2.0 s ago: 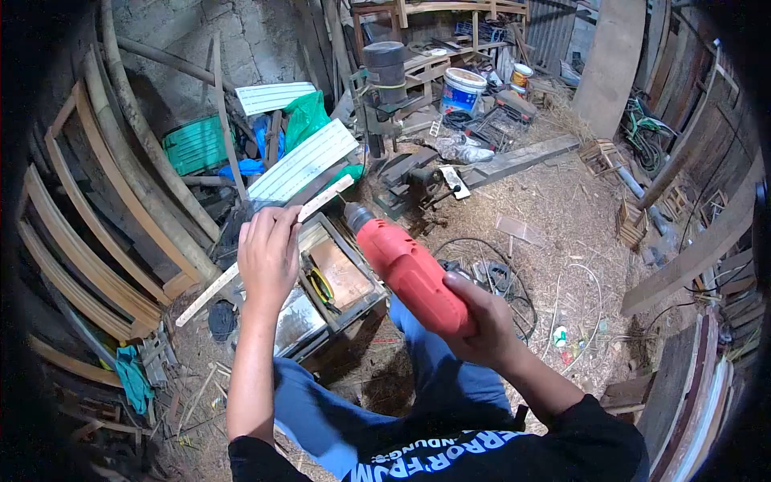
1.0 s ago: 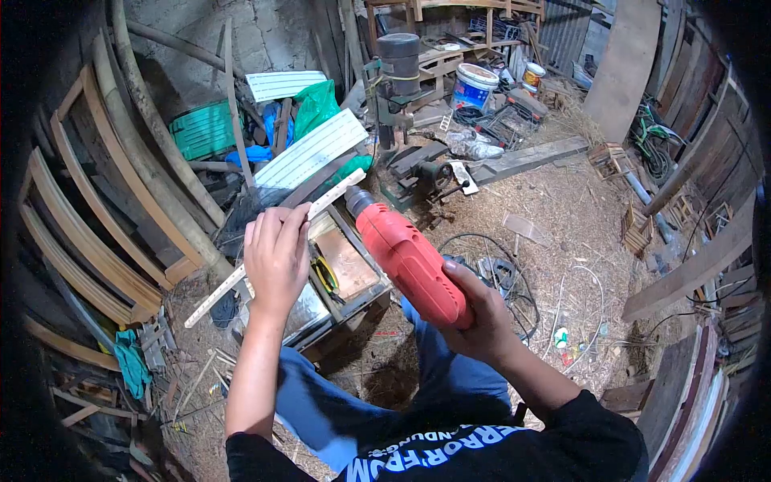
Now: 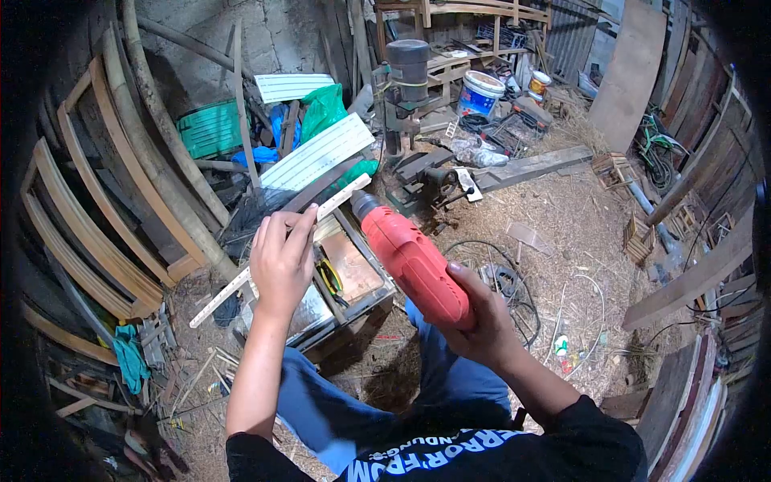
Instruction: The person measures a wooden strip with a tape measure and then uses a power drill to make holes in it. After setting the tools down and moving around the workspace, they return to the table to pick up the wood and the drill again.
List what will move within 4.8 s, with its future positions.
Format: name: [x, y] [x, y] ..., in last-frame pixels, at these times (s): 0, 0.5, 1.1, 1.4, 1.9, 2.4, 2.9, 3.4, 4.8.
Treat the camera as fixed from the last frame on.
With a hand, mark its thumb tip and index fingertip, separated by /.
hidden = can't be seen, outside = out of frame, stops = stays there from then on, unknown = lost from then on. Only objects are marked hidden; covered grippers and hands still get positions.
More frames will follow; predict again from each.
red power drill: [413, 265] [427, 263] [432, 270] [426, 272] [424, 268] [421, 270] [420, 270] [418, 267] [345, 256]
thin pale wooden strip: [281, 249] [291, 239] [274, 235] [278, 235] [277, 238] [274, 242] [277, 246] [281, 254] [295, 317]
left hand: [305, 232]/[313, 207] [321, 219]/[325, 200] [297, 212]/[300, 193] [302, 216]/[305, 197] [302, 219]/[303, 201] [306, 219]/[302, 208] [309, 220]/[307, 211] [318, 228]/[314, 217] [335, 296]/[331, 287]
right hand: [434, 318]/[448, 267] [439, 318]/[467, 264] [443, 334]/[480, 268] [440, 327]/[469, 264] [437, 324]/[466, 260] [433, 323]/[460, 262] [435, 323]/[459, 265] [431, 321]/[457, 260] [349, 266]/[360, 268]

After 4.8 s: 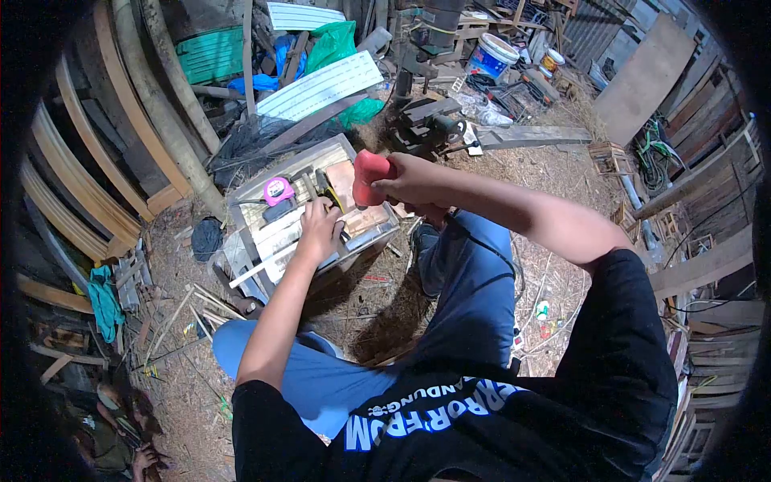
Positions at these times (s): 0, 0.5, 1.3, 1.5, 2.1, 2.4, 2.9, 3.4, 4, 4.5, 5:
red power drill: [370, 178] [364, 184] [359, 189] [359, 183] [360, 177] [362, 177] [358, 178] [358, 176] [414, 151] [430, 180] [422, 168]
left hand: [341, 225]/[338, 215] [320, 205]/[302, 196] [311, 204]/[291, 194] [313, 204]/[293, 194] [317, 206]/[298, 198] [317, 207]/[299, 201] [316, 207]/[302, 201] [314, 207]/[302, 204] [313, 205]/[298, 202] [312, 205]/[306, 202] [330, 241]/[328, 229]
right hand: [373, 189]/[382, 193] [367, 198]/[378, 187] [364, 203]/[372, 189] [368, 199]/[374, 187] [367, 187]/[370, 174] [367, 188]/[369, 176] [364, 190]/[369, 179] [366, 187]/[373, 174] [426, 176]/[419, 146] [450, 203]/[441, 185] [428, 178]/[421, 187]

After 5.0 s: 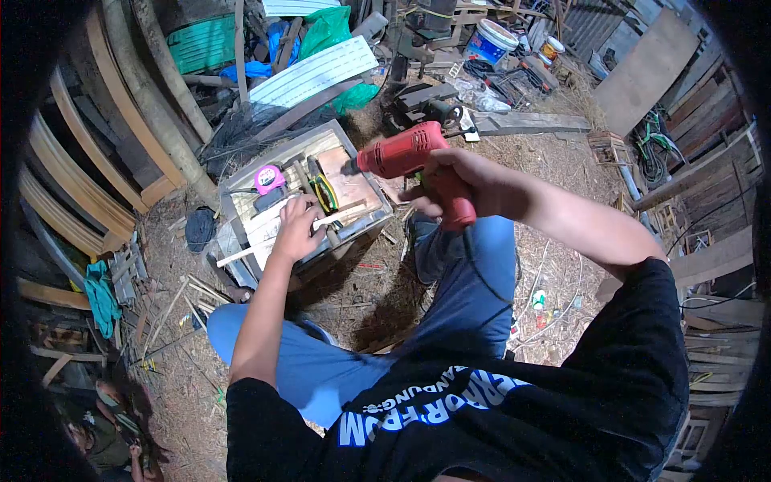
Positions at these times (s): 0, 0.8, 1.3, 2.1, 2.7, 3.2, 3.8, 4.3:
red power drill: [413, 154] [381, 171] [370, 168] [354, 176] [342, 180] [334, 179] [331, 179] [324, 174]
thin pale wooden strip: [290, 235] [288, 240] [280, 243] stops
left hand: [322, 230]/[319, 217] [313, 207]/[310, 201] [297, 208]/[282, 184] [298, 197]/[281, 182] [299, 199]/[283, 188] [299, 200]/[286, 198] stops
right hand: [420, 165]/[413, 174] [394, 198]/[397, 192] [385, 193]/[392, 192] [371, 202]/[364, 183] [337, 165]/[344, 171] [326, 159]/[335, 170] [322, 157]/[330, 166] [313, 157]/[334, 177]

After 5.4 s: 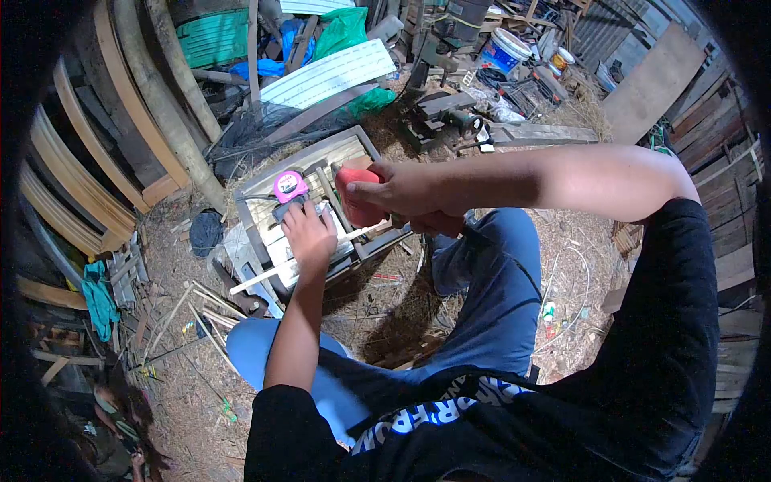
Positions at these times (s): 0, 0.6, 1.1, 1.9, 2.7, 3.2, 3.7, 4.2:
right hand: [342, 187]/[357, 188] [359, 183]/[373, 186] [355, 189]/[370, 186] [357, 177]/[368, 185] [356, 177]/[369, 186] [359, 176]/[373, 195] stops

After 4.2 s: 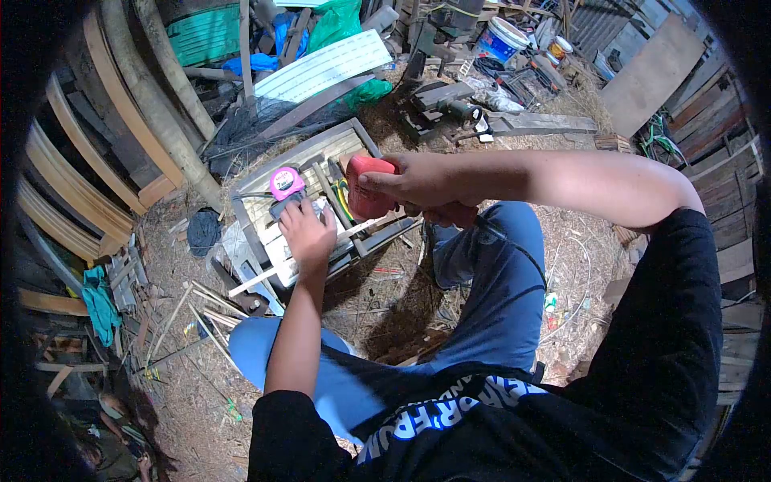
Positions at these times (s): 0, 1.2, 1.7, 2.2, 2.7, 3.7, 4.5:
right hand: [354, 179]/[368, 189] [355, 181]/[368, 188] [356, 182]/[370, 189] [352, 181]/[365, 185] [363, 169]/[378, 192] [364, 175]/[382, 197] [350, 178]/[363, 189]

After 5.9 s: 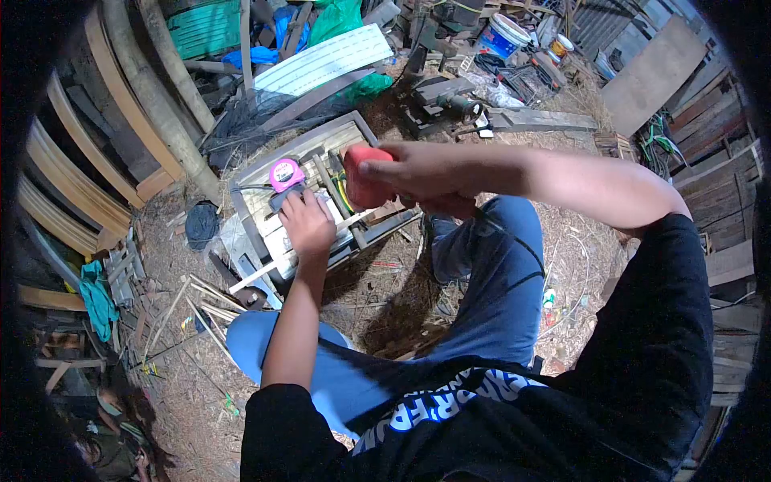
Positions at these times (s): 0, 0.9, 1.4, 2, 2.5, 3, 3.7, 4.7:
red power drill: [366, 176] [483, 164] [517, 159] [530, 155] [568, 160] [614, 190] [569, 209] [511, 215]
thin pale wooden strip: [304, 248] [299, 251] [311, 243] [312, 241] [313, 241] [319, 256] [308, 230] [312, 222]
left hand: [320, 199]/[309, 197] [350, 221]/[340, 210] [351, 218]/[344, 212] [353, 212]/[338, 211] [368, 207]/[354, 192] [392, 216]/[381, 205] [368, 197]/[354, 183] [358, 186]/[345, 183]
right hand: [355, 168]/[365, 173] [507, 141]/[481, 143] [545, 146]/[516, 149] [561, 140]/[524, 140] [611, 158]/[565, 143] [658, 204]/[613, 163] [618, 222]/[578, 177] [552, 238]/[523, 185]

